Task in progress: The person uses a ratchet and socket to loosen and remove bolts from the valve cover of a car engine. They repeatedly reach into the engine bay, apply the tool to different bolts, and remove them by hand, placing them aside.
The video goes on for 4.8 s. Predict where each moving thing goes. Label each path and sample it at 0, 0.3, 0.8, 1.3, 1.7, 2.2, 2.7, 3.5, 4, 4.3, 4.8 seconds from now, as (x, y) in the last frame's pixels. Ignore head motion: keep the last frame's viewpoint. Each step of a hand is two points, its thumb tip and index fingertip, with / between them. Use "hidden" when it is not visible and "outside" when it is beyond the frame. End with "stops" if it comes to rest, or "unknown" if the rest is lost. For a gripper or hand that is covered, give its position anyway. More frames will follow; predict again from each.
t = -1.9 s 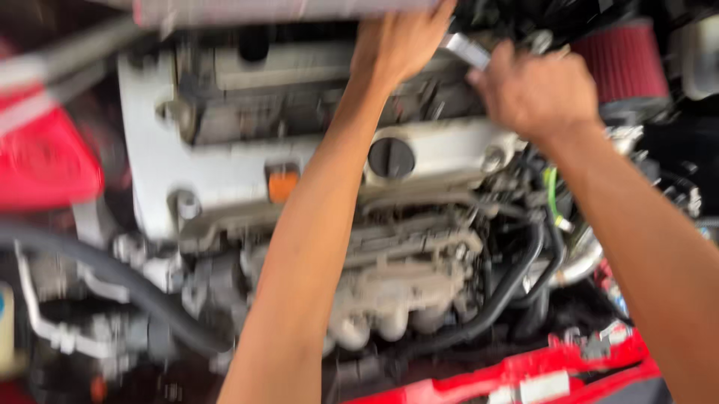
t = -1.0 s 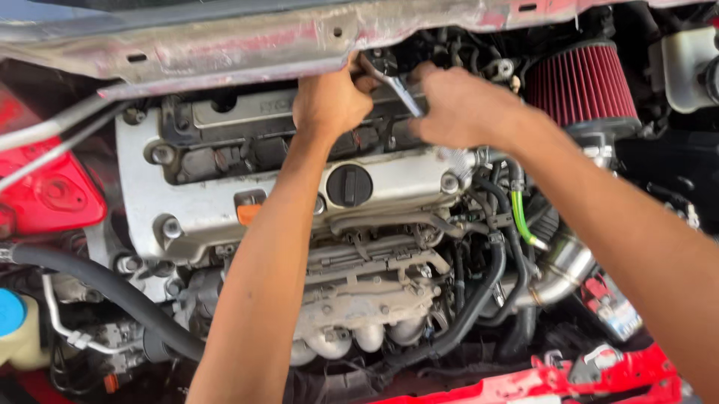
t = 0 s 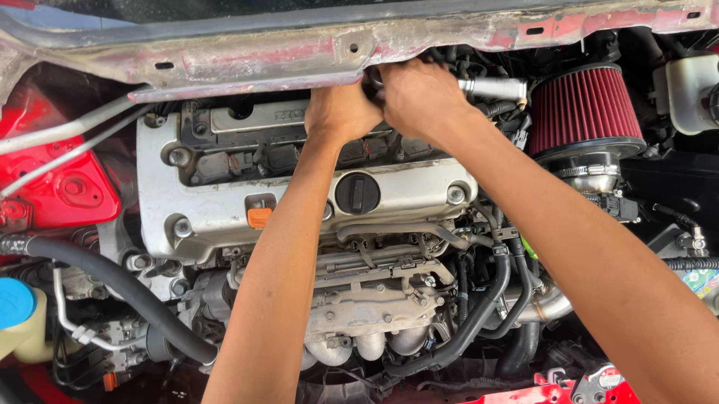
chrome ratchet with socket: (458, 86) (429, 147) (421, 109) (421, 92) (504, 199) (436, 206) (469, 197) (453, 205) stops
left hand: (384, 101)/(369, 76) (378, 86)/(365, 64) (378, 104)/(372, 90) (381, 103)/(379, 90) (361, 93)/(371, 87) (338, 77)/(334, 66) (341, 77)/(338, 65) (350, 85)/(351, 73) (341, 88)/(342, 77) (335, 87)/(338, 74) (341, 87)/(345, 75)
right hand: (381, 95)/(388, 72) (369, 81)/(389, 68) (374, 94)/(389, 77) (404, 92)/(399, 76) (468, 111)/(468, 117) (414, 198)/(416, 183) (388, 186)/(393, 180) (383, 193)/(380, 184) (379, 199)/(371, 189) (378, 196)/(373, 187) (382, 200)/(375, 186)

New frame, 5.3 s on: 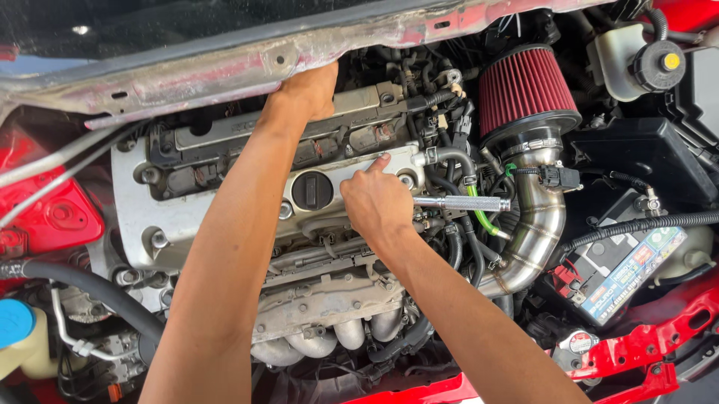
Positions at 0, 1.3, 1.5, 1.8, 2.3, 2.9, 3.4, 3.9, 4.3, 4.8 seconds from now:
chrome ratchet with socket: (434, 202) (426, 204) (425, 204) (421, 204) (425, 203) (425, 203) (422, 184) (453, 123) (404, 73) (408, 113)
left hand: (315, 98)/(319, 87) (302, 101)/(309, 90) (305, 102)/(311, 91) (305, 98)/(311, 88) (308, 99)/(314, 89) (305, 104)/(311, 95) (324, 81)/(313, 46) (346, 65)/(346, 68) (359, 68)/(363, 49) (372, 88)/(366, 68)
right hand: (369, 202)/(362, 190) (361, 205)/(351, 194) (360, 203)/(349, 193) (357, 201)/(351, 190) (361, 203)/(351, 192) (362, 206)/(353, 193) (358, 181)/(354, 173) (394, 79)/(411, 65) (366, 59)/(386, 53) (362, 54)/(363, 45)

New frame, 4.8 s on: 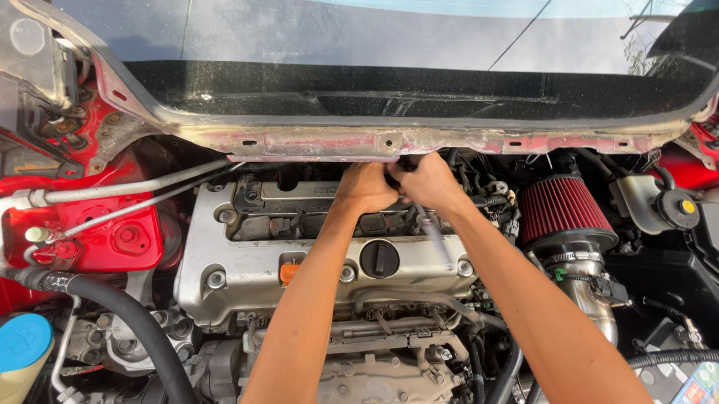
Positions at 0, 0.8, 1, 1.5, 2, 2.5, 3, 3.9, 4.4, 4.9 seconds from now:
chrome ratchet with socket: (427, 220) (408, 223) (460, 180) (462, 190) (434, 187) (436, 190) (436, 220) (427, 288) (396, 284) (393, 284)
left hand: (396, 193)/(392, 177) (389, 182)/(386, 171) (393, 188)/(386, 180) (398, 186)/(392, 176) (398, 179)/(391, 171) (402, 189)/(396, 172) (394, 185)/(390, 172) (362, 182)/(357, 171) (351, 186)/(348, 179) (337, 186)/(336, 183)
right hand: (394, 165)/(395, 159) (389, 180)/(399, 184) (399, 186)/(398, 164) (398, 180)/(398, 162) (400, 180)/(405, 161) (403, 179)/(408, 165) (395, 172)/(398, 160) (418, 219)/(404, 235) (405, 213)/(382, 239) (401, 210)/(377, 237)

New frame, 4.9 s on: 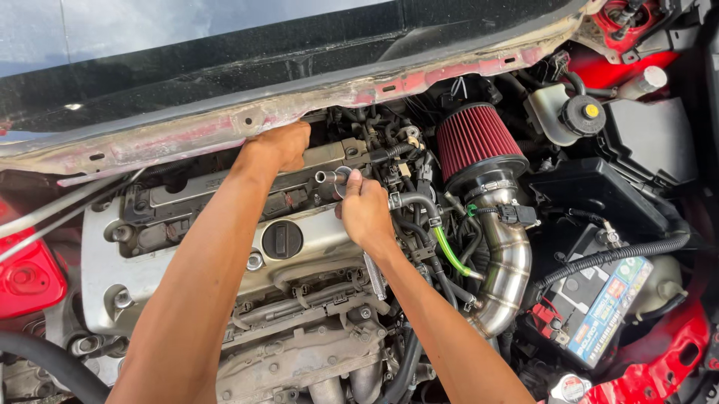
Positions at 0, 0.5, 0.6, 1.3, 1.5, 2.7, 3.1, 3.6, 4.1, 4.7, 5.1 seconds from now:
chrome ratchet with socket: (364, 241) (386, 225) (390, 211) (377, 196) (355, 196) (412, 123) (416, 128) (418, 140) (389, 175) (377, 185) (371, 190)
left hand: (292, 156)/(292, 153) (299, 151)/(306, 147) (306, 153)/(315, 148) (335, 158)/(336, 145) (336, 154)/(333, 137) (352, 155)/(343, 140) (350, 156)/(341, 139) (350, 152)/(337, 131) (349, 150)/(342, 134) (353, 150)/(340, 129) (348, 147)/(335, 126)
right hand: (355, 168)/(340, 200) (370, 157)/(360, 184) (368, 146)/(365, 170) (339, 150)/(352, 150) (330, 145)/(340, 152) (356, 147)/(356, 129) (360, 151)/(365, 142) (348, 150)/(354, 138) (350, 147)/(352, 134) (356, 149)/(358, 144) (344, 148)/(353, 141)

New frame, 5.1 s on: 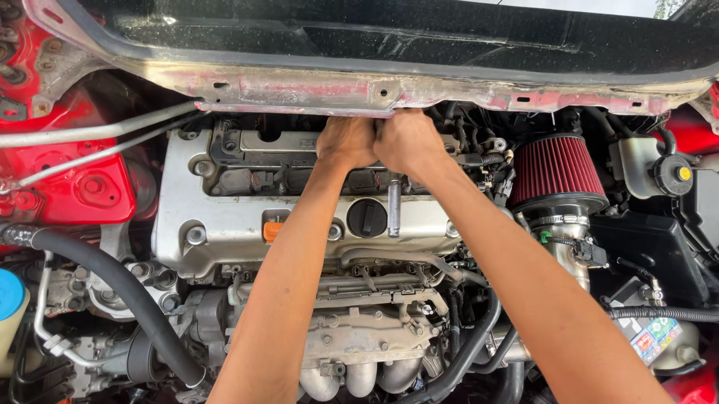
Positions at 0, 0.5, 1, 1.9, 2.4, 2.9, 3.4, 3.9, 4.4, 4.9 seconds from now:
chrome ratchet with socket: (395, 183) (402, 181) (401, 182) (425, 178) (429, 142) (446, 149) (423, 252) (410, 249) (404, 248) (399, 247)
left hand: (386, 135)/(377, 110) (389, 134)/(380, 113) (387, 136)/(378, 112) (389, 137)/(386, 118) (393, 141)/(389, 127) (389, 140)/(389, 132) (363, 140)/(352, 115) (345, 127)/(343, 109) (347, 128)/(345, 112) (346, 135)/(345, 119)
right hand: (382, 134)/(391, 130) (387, 137)/(390, 133) (384, 134)/(393, 132) (389, 126)/(390, 105) (401, 132)/(407, 113) (428, 140)/(425, 119) (412, 178)/(402, 211) (400, 177)/(389, 208) (392, 174)/(384, 210) (389, 172)/(380, 210)

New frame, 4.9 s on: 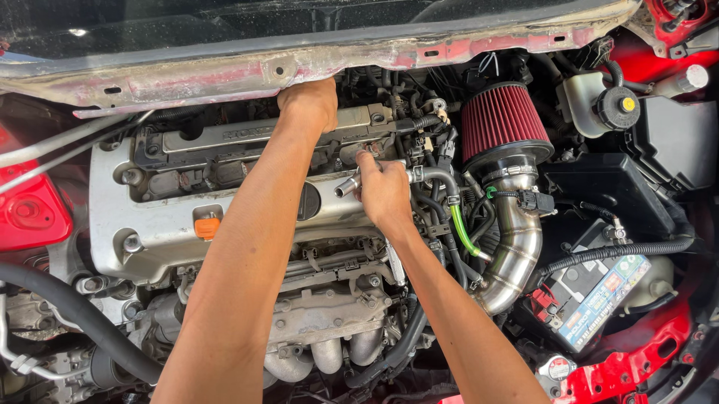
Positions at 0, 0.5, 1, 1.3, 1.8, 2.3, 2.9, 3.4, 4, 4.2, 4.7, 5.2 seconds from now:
chrome ratchet with socket: (384, 224) (381, 223) (378, 226) (375, 223) (375, 224) (392, 214) (450, 166) hidden hidden hidden hidden (509, 280)
dark metal bolt: hidden hidden hidden hidden hidden (261, 123) outside outside outside outside hidden hidden
left hand: (319, 120)/(316, 104) (317, 114)/(311, 83) (311, 111)/(308, 80) (309, 111)/(306, 83) (308, 116)/(306, 96) (284, 116)/(289, 118) outside/(263, 395) outside outside outside outside outside
right hand: (362, 151)/(360, 191) (358, 151)/(357, 189) (355, 151)/(353, 191) (353, 152)/(353, 191) (353, 151)/(352, 188) (370, 140)/(369, 175) (428, 93)/(430, 118) (502, 170)/(511, 185) (438, 246)/(451, 248) (423, 243)/(434, 244) (438, 241)/(447, 243) (492, 232)/(485, 236)

